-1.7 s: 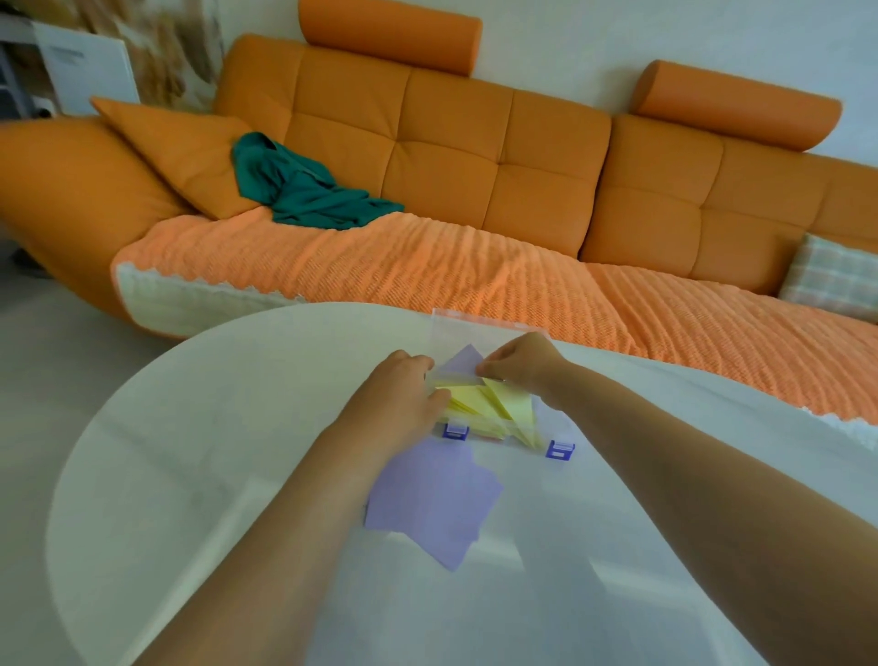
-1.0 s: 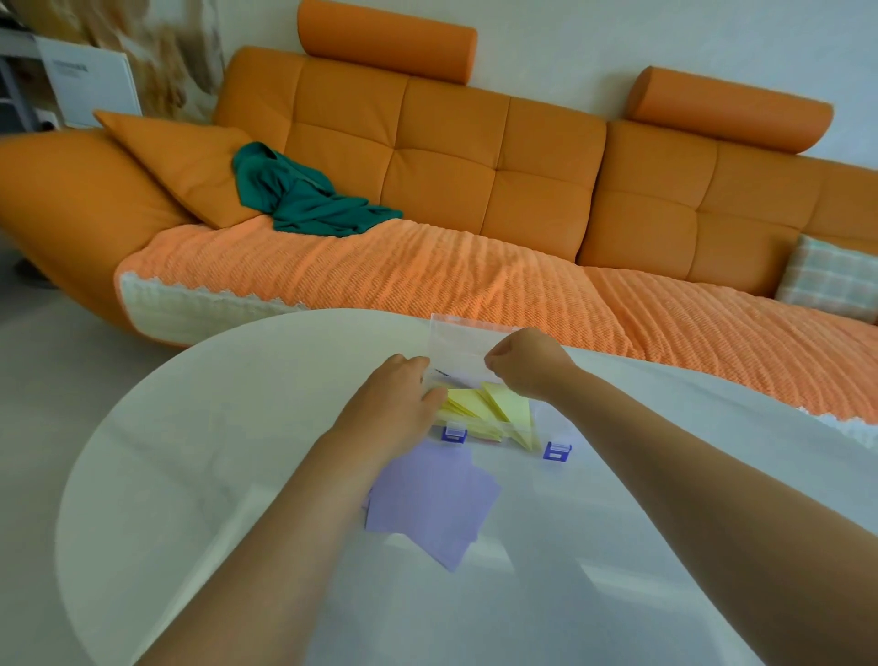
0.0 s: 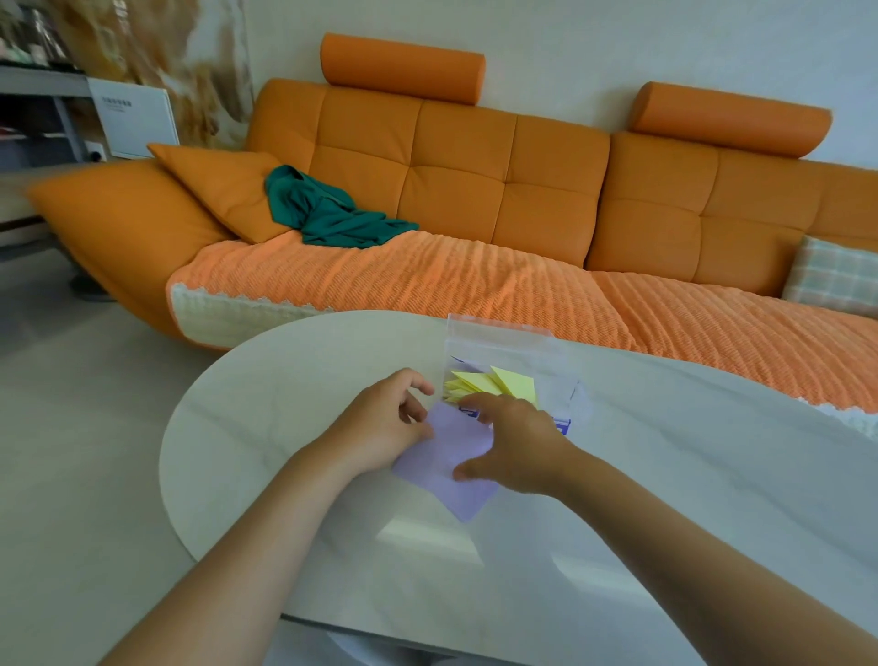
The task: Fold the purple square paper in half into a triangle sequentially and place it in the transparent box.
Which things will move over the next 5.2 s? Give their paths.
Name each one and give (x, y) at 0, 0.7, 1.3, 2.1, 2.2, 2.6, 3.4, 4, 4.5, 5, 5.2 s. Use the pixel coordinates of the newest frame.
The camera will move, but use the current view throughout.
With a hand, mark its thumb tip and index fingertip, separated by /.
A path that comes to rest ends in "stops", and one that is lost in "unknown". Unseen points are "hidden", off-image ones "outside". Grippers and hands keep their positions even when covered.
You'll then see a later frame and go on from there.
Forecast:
purple paper sheet: (447, 448) (515, 425) (565, 449) (586, 455) (585, 457) (590, 464) (590, 498) stops
left hand: (427, 427)/(433, 397) (500, 396)/(507, 402) (567, 426)/(563, 450) (588, 439)/(603, 433) (586, 436)/(599, 434) (597, 437)/(604, 416) (585, 469)/(598, 454) (600, 484)/(609, 490) (610, 513)/(610, 508) (612, 563)/(600, 527) (608, 547)/(607, 524)
right hand: (449, 469)/(459, 402) (583, 457)/(554, 404) (601, 443)/(606, 456) (611, 438)/(615, 448) (612, 439)/(612, 450) (621, 439)/(599, 454) (608, 466)/(602, 482) (591, 461)/(596, 472) (601, 471)/(600, 487) (604, 473)/(595, 481) (602, 474)/(594, 481)

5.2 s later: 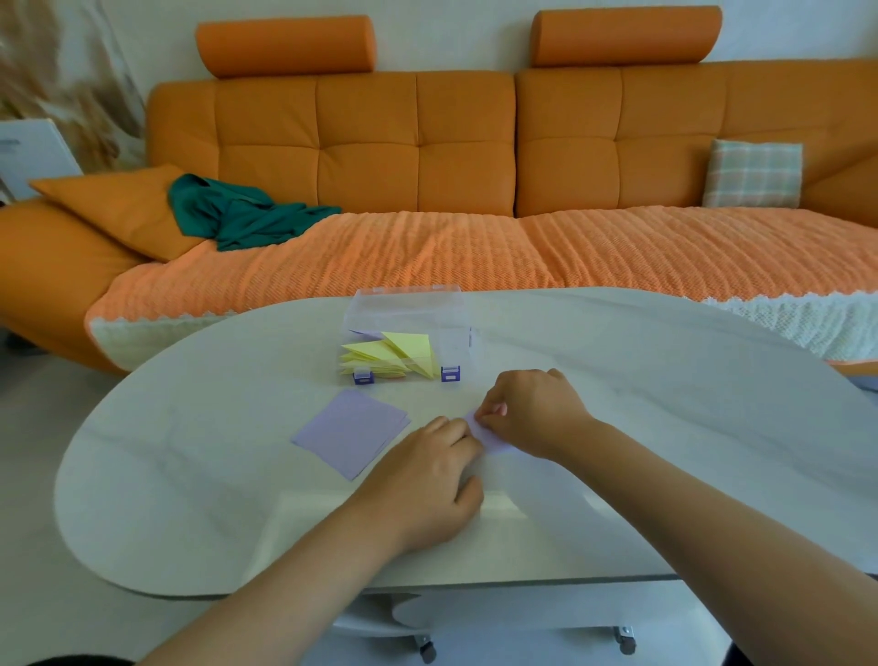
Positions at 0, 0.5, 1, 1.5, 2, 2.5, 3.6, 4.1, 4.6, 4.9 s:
left hand: (475, 469)/(483, 450) (480, 457)/(492, 434) (475, 474)/(486, 443) (484, 479)/(496, 446) (440, 471)/(426, 466) (413, 453)/(415, 433) (471, 456)/(483, 434) (478, 442)/(474, 426) (467, 405)/(468, 416) (475, 405)/(474, 417)
right hand: (483, 407)/(482, 416) (483, 406)/(480, 415) (489, 407)/(483, 415) (504, 455)/(495, 460) (508, 458)/(504, 462) (510, 459)/(500, 462) (530, 441)/(521, 419) (496, 432)/(480, 423) (495, 402)/(489, 411) (490, 407)/(488, 415)

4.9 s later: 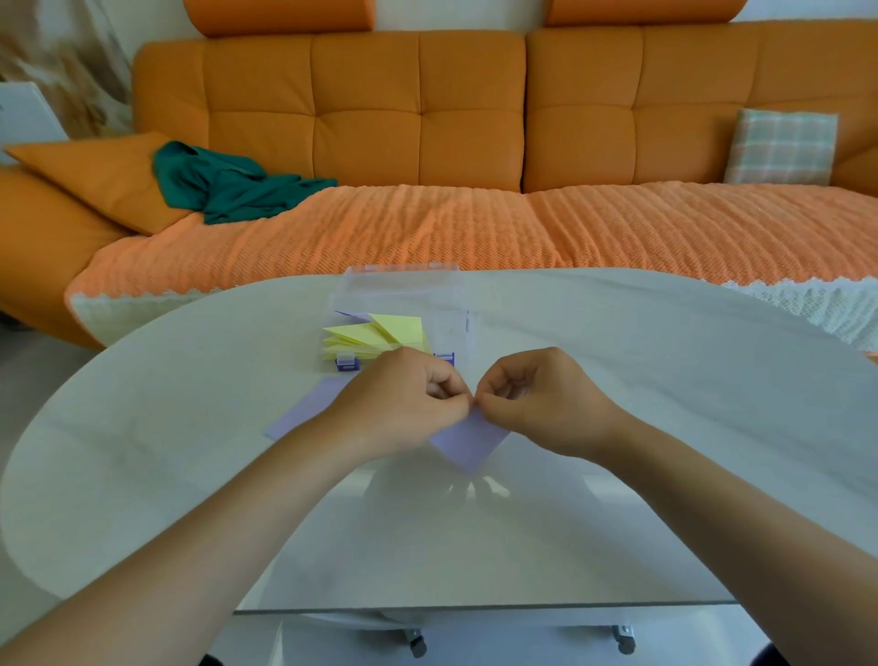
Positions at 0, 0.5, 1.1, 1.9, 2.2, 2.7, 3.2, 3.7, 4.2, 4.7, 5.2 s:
purple paper sheet: (471, 437) (433, 395) (454, 415) (465, 429) (461, 375) (462, 354) (470, 363) (480, 377) (492, 398) (489, 437) (494, 445)
left hand: (468, 399)/(467, 413) (422, 370)/(424, 381) (447, 383)/(444, 397) (462, 402)/(470, 409) (439, 367)/(448, 378) (461, 369)/(458, 349) (456, 355)/(457, 360) (454, 355)/(461, 330) (457, 381)/(463, 372) (466, 417)/(466, 419) (458, 426)/(485, 437)
right hand: (485, 401)/(482, 412) (521, 364)/(518, 374) (476, 381)/(476, 392) (484, 390)/(478, 382) (518, 375)/(481, 339) (480, 361)/(482, 372) (488, 360)/(492, 351) (495, 365)/(489, 376) (491, 382)/(488, 389) (484, 410)/(495, 418) (479, 418)/(488, 422)

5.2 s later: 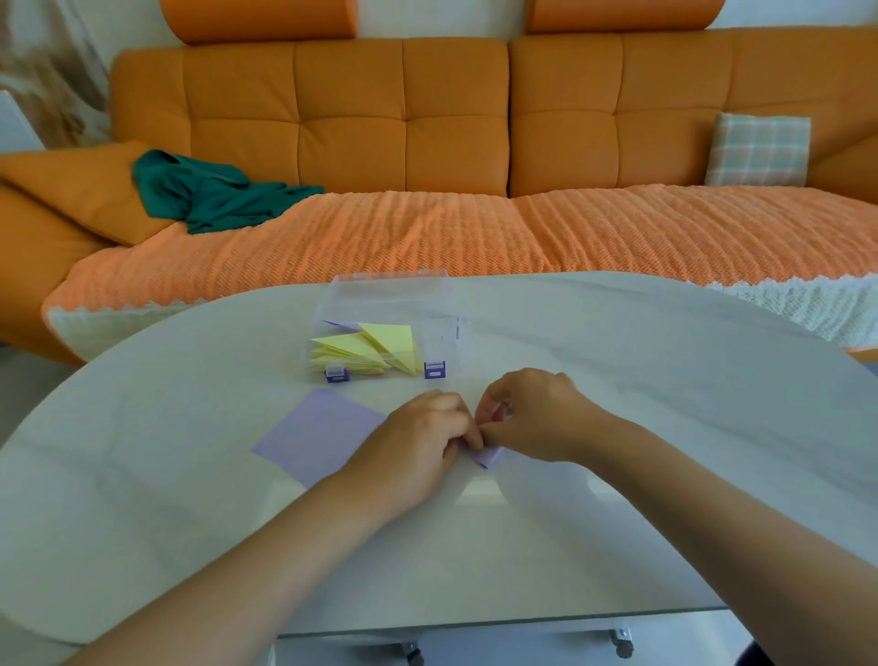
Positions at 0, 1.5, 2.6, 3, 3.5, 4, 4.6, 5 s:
purple paper sheet: (487, 455) (500, 441) (491, 444) (488, 446) (484, 430) (485, 394) (466, 433) (456, 430)
left hand: (451, 437)/(478, 446) (472, 476)/(511, 445) (474, 496)/(499, 478) (502, 467)/(496, 424) (497, 466)/(492, 395) (463, 392)/(464, 389) (467, 397)/(468, 412) (455, 397)/(451, 416)
right hand: (471, 427)/(481, 431) (542, 399)/(520, 400) (507, 431)/(512, 412) (508, 431)/(505, 425) (511, 419)/(510, 420) (504, 403)/(481, 390) (479, 393)/(478, 410) (485, 399)/(487, 412)

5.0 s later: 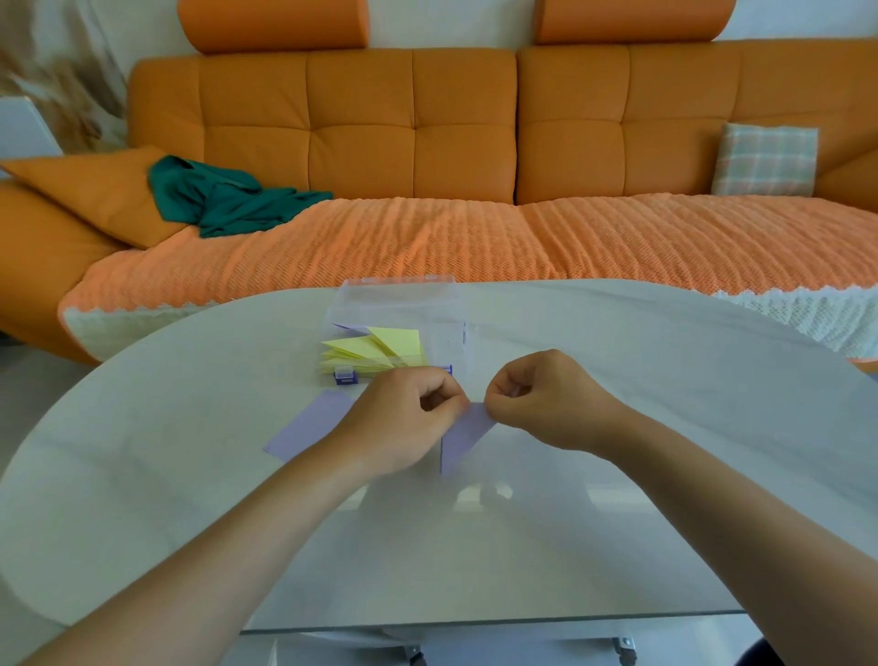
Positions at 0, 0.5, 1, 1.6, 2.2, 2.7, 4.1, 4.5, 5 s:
purple paper sheet: (462, 433) (454, 431) (458, 423) (462, 415) (491, 398) (477, 407) (363, 307) (367, 323) (354, 325)
left hand: (461, 400)/(458, 418) (451, 400)/(450, 418) (432, 400)/(436, 415) (444, 392)/(457, 402) (450, 415)/(456, 425) (471, 389)/(473, 399) (352, 336)/(347, 316) (356, 333)/(354, 314) (358, 331)/(354, 309)
right hand: (491, 402)/(493, 415) (475, 401)/(474, 411) (485, 398)/(488, 411) (489, 397)/(485, 409) (498, 359)/(492, 375) (474, 365)/(470, 384) (372, 309)/(385, 305) (376, 326)/(394, 328) (388, 314)/(364, 329)

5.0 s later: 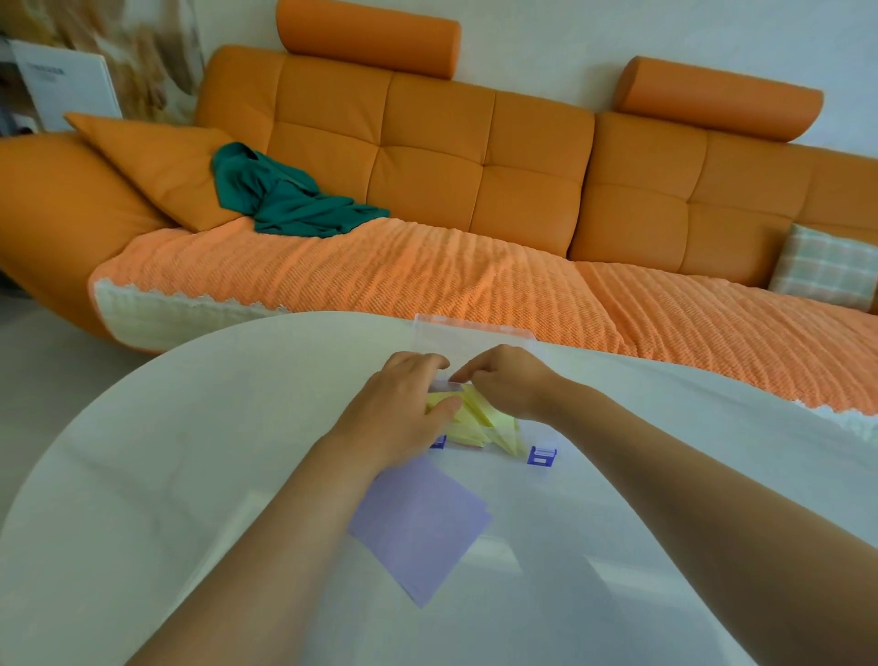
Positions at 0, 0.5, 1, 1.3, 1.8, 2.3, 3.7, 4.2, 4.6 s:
purple paper sheet: (420, 527) (420, 527) (420, 527) (423, 519) (500, 522) (569, 525) (628, 509) (637, 522) (641, 526)
left hand: (457, 389)/(449, 360) (388, 407)/(396, 395) (423, 572)/(404, 457) (418, 559)/(403, 437) (461, 444)/(465, 456) (520, 452)/(528, 462) (580, 468)/(576, 479) (595, 473)/(608, 461) (597, 470)/(606, 442)
right hand: (482, 371)/(449, 380) (462, 394)/(434, 402) (415, 536)/(447, 471) (442, 486)/(445, 455) (541, 493)/(526, 461) (577, 552)/(580, 539) (616, 481)/(602, 483) (627, 477)/(587, 470) (628, 477)/(601, 497)

